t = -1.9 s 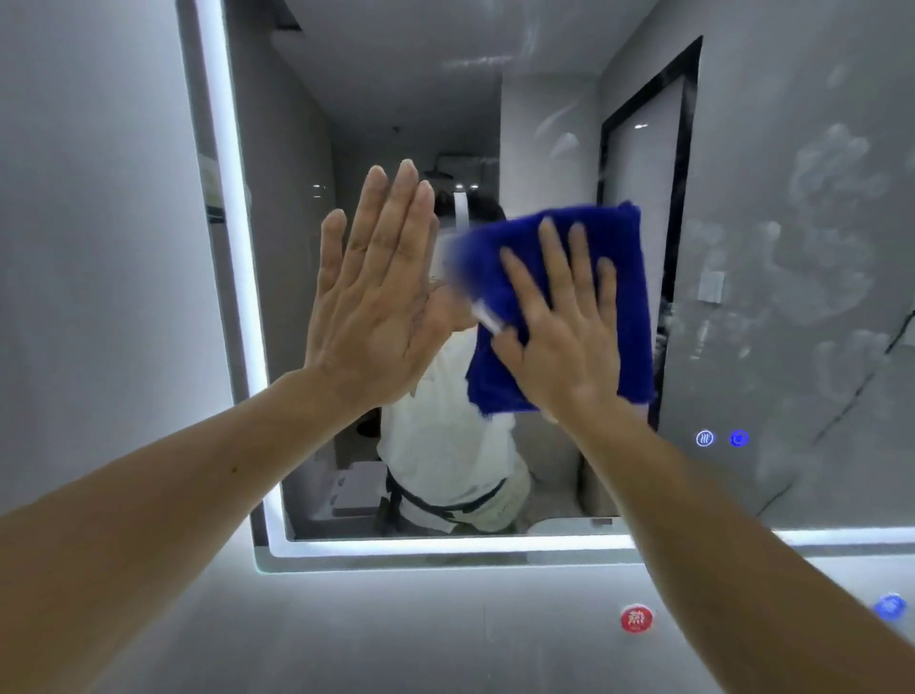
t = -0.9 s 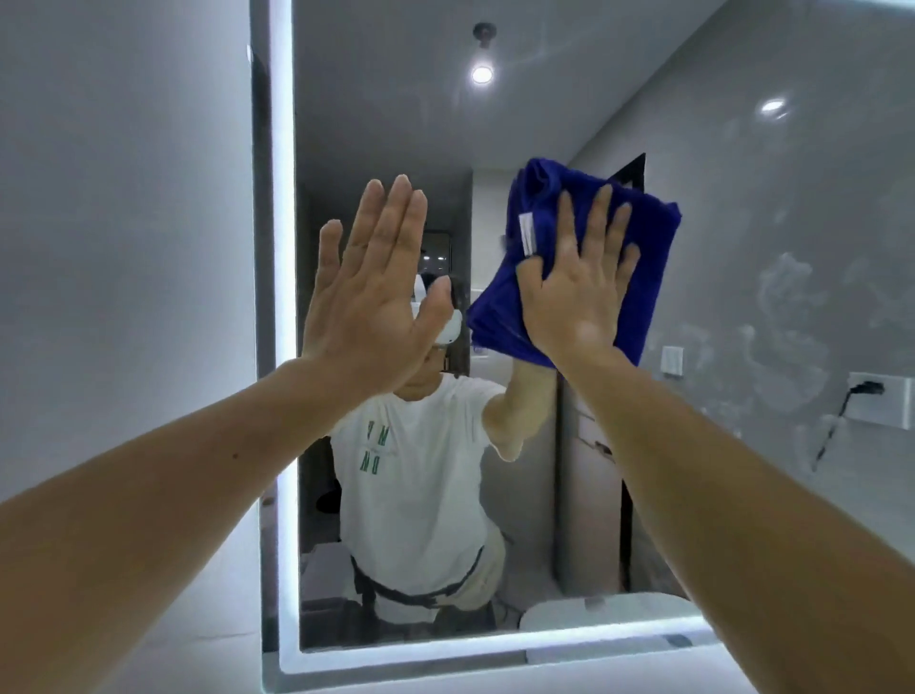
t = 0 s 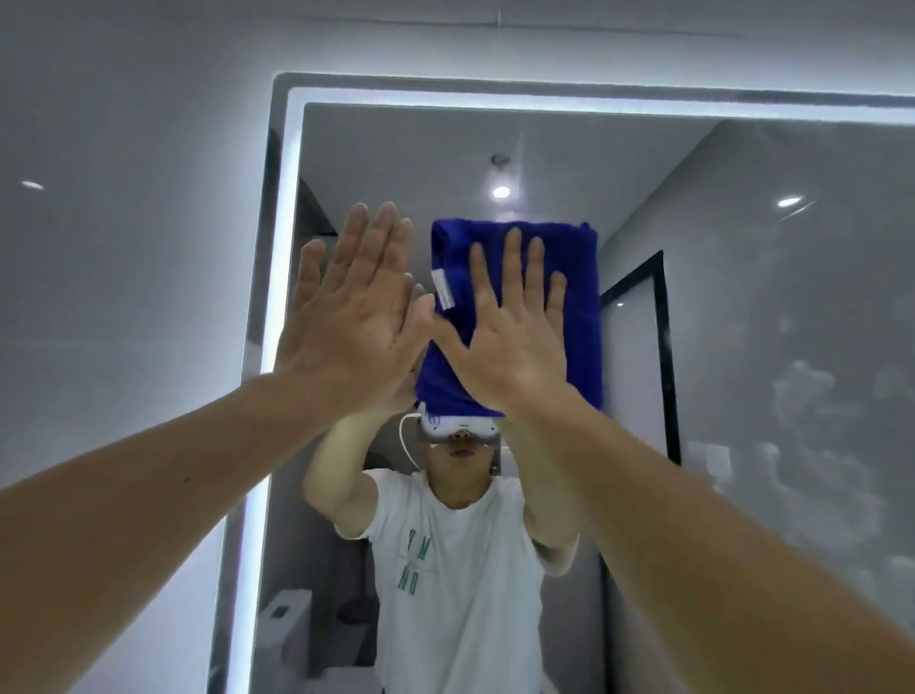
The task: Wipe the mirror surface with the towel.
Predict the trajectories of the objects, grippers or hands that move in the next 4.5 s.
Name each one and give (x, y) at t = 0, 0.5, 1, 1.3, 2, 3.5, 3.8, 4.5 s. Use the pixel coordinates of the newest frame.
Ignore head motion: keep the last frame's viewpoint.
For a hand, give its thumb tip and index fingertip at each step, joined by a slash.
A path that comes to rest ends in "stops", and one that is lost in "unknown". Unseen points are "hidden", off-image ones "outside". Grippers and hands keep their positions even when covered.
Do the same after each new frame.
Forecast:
folded blue towel: (512, 316) (589, 259) (569, 317) (576, 191) (554, 260) (573, 531) (621, 394) (604, 624)
left hand: (420, 289)/(398, 215) (410, 251)/(387, 162) (441, 212)/(412, 136) (434, 213)/(411, 128) (427, 178)/(406, 105) (476, 321)/(462, 260) (493, 364)/(473, 304) (536, 411)/(513, 341)
right hand: (440, 308)/(484, 246) (539, 243)/(560, 186) (522, 315)/(527, 249) (531, 167)/(557, 110) (511, 271)/(493, 209) (515, 553)/(508, 469) (567, 401)/(561, 336) (554, 661)/(537, 573)

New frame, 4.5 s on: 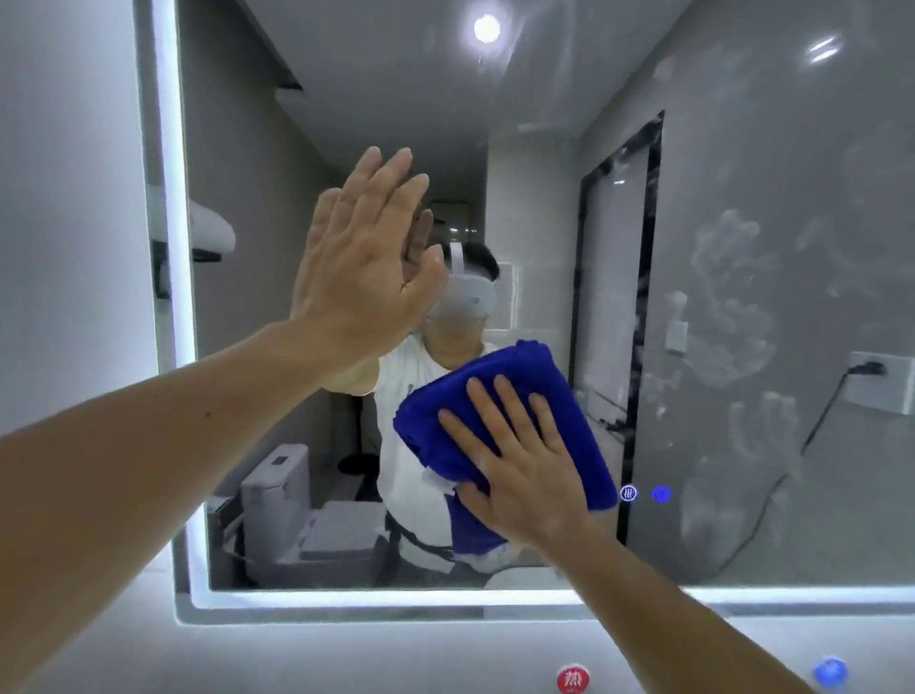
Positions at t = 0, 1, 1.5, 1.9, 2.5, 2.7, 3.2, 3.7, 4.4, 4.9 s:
folded blue towel: (505, 442) (574, 580) (571, 578) (623, 596) (532, 449) (525, 539) (498, 570) (510, 401) (660, 355) (596, 394)
left hand: (433, 245)/(419, 174) (501, 337)/(485, 256) (539, 335)/(526, 250) (520, 336)/(509, 250) (462, 321)/(450, 239) (457, 325)/(442, 245) (397, 342)/(382, 263) (389, 312)/(373, 224) (501, 263)/(493, 167) (538, 268)/(531, 173)
right hand: (461, 469)/(450, 404) (540, 605)/(544, 536) (520, 596)/(541, 519) (562, 589)/(591, 532) (482, 474)/(480, 411) (478, 578)/(468, 518) (459, 618)/(431, 560) (460, 426)/(450, 366) (607, 363)/(626, 299) (531, 403)/(551, 334)

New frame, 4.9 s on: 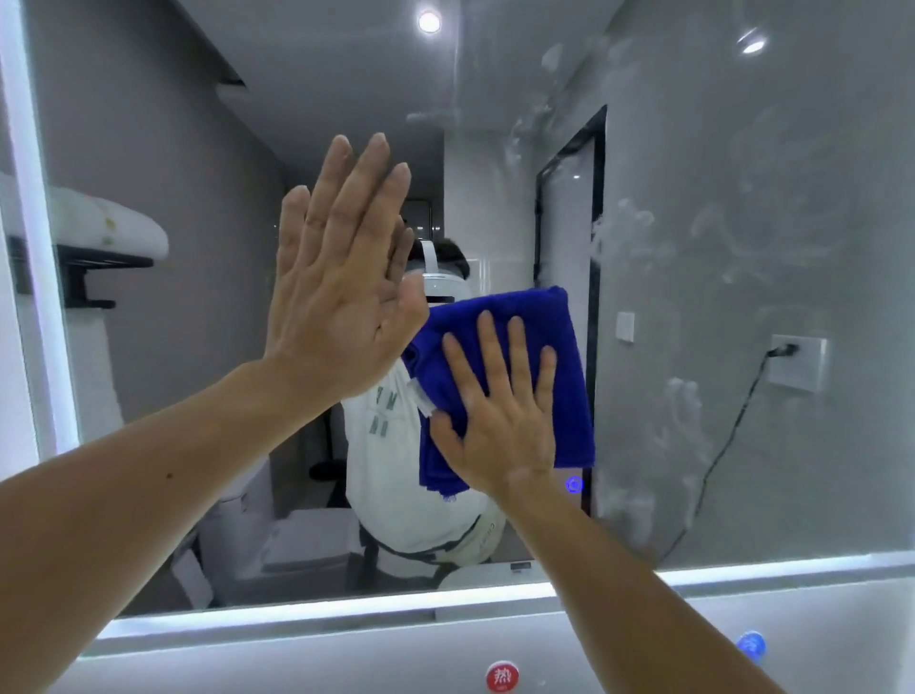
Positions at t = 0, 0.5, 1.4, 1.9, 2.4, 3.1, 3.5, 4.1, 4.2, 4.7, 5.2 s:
folded blue towel: (502, 389) (549, 389) (529, 382) (520, 151) (529, 132) (484, 40) (356, 157) (438, 70) (441, 124) outside (465, 5)
left hand: (409, 263)/(391, 166) (401, 274)/(385, 176) (419, 270)/(413, 188) (401, 207)/(396, 131) (372, 170)/(372, 88) (248, 87)/outside (171, 63)/outside (303, 35)/outside (332, 31)/outside outside outside
right hand: (440, 401)/(455, 330) (488, 393)/(518, 322) (465, 406)/(471, 331) (431, 140)/(489, 71) (464, 117)/(497, 35) (414, 20)/outside (282, 173)/(271, 91) (363, 50)/outside (370, 133)/(365, 51) outside outside

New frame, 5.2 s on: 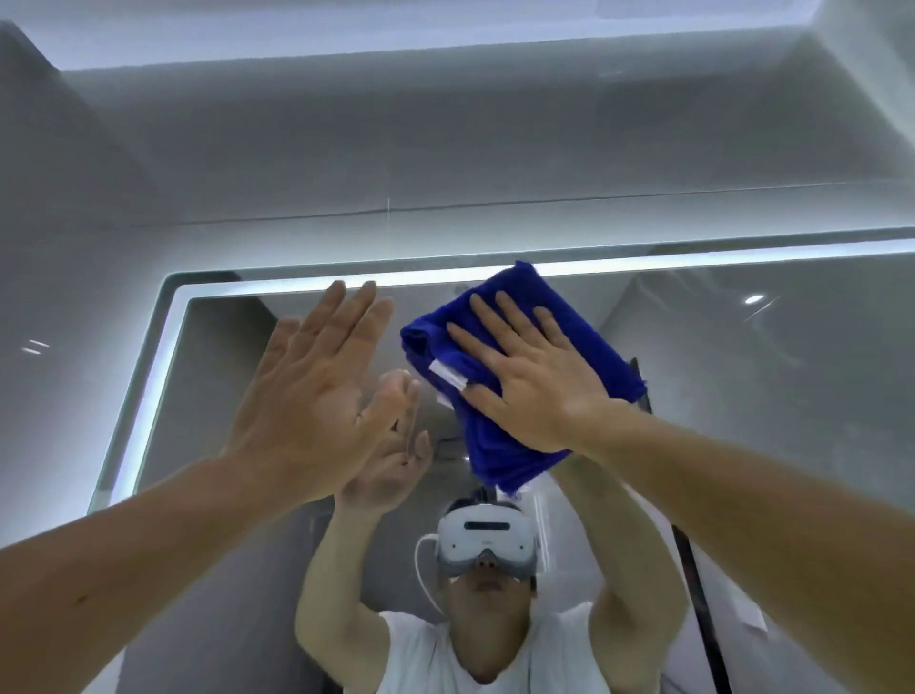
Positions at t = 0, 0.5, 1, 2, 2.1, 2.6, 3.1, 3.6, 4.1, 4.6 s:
folded blue towel: (519, 373) (606, 466) (629, 285) (706, 394) (726, 474) (768, 519) outside outside outside outside
left hand: (396, 371)/(381, 288) (470, 391)/(449, 313) (507, 384)/(483, 309) (578, 481)/(544, 391) (589, 485)/(552, 396) (672, 575)/(622, 468) outside/(634, 561) outside/(639, 577) outside/(639, 593) outside/(650, 617)
right hand: (466, 374)/(459, 313) (542, 483)/(531, 408) (578, 270)/(590, 227) (646, 389)/(663, 329) (662, 472)/(668, 399) (705, 519)/(708, 443) outside outside outside outside

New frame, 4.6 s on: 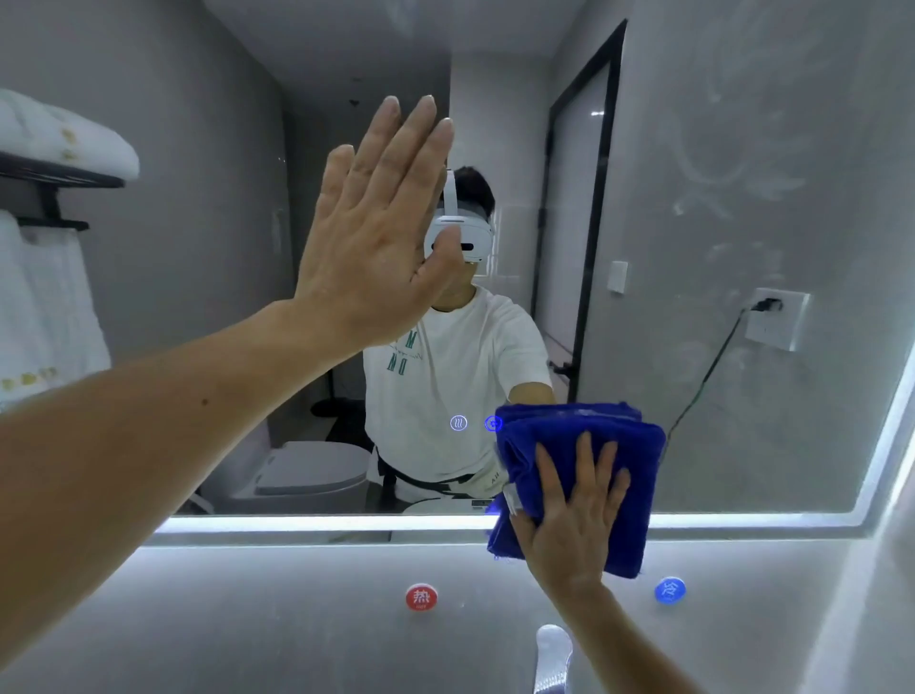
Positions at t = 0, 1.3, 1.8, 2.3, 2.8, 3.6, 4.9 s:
folded blue towel: (576, 485) (457, 515) (496, 519) (635, 336) (617, 421) (623, 165) outside
left hand: (448, 220)/(435, 118) (431, 275)/(423, 184) (437, 264)/(431, 172) (486, 284)/(479, 201) (510, 284)/(508, 196) (541, 166)/(527, 83) outside
right hand: (511, 483)/(543, 435) (434, 554)/(405, 506) (451, 542)/(452, 487) (583, 344)/(616, 268) (565, 431)/(581, 358) (557, 169)/(570, 76) outside

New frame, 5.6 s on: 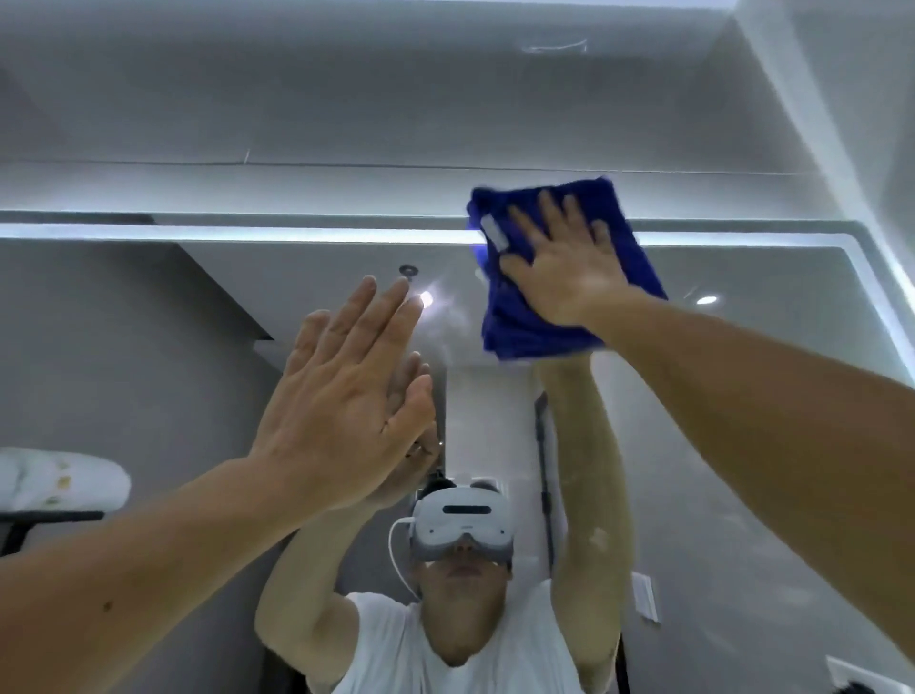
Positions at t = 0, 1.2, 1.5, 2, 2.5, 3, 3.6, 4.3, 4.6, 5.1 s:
folded blue towel: (562, 269) (513, 535) (610, 310) (604, 314) (507, 319) (478, 348) (623, 429) (661, 475) outside (720, 560)
left hand: (423, 374)/(415, 288) (410, 412)/(396, 327) (395, 424)/(387, 337) (469, 390)/(458, 311) (439, 368)/(424, 290) (393, 397)/(384, 312) (492, 506)/(472, 408) (555, 595)/(521, 481) (577, 679)/(534, 547) (586, 689)/(541, 560)
right hand: (502, 247)/(514, 203) (436, 588)/(410, 489) (553, 296)/(563, 241) (550, 305)/(549, 245) (446, 352)/(413, 294) (408, 363)/(409, 292) (550, 439)/(562, 362) (589, 482)/(599, 402) outside (629, 571)/(650, 484)

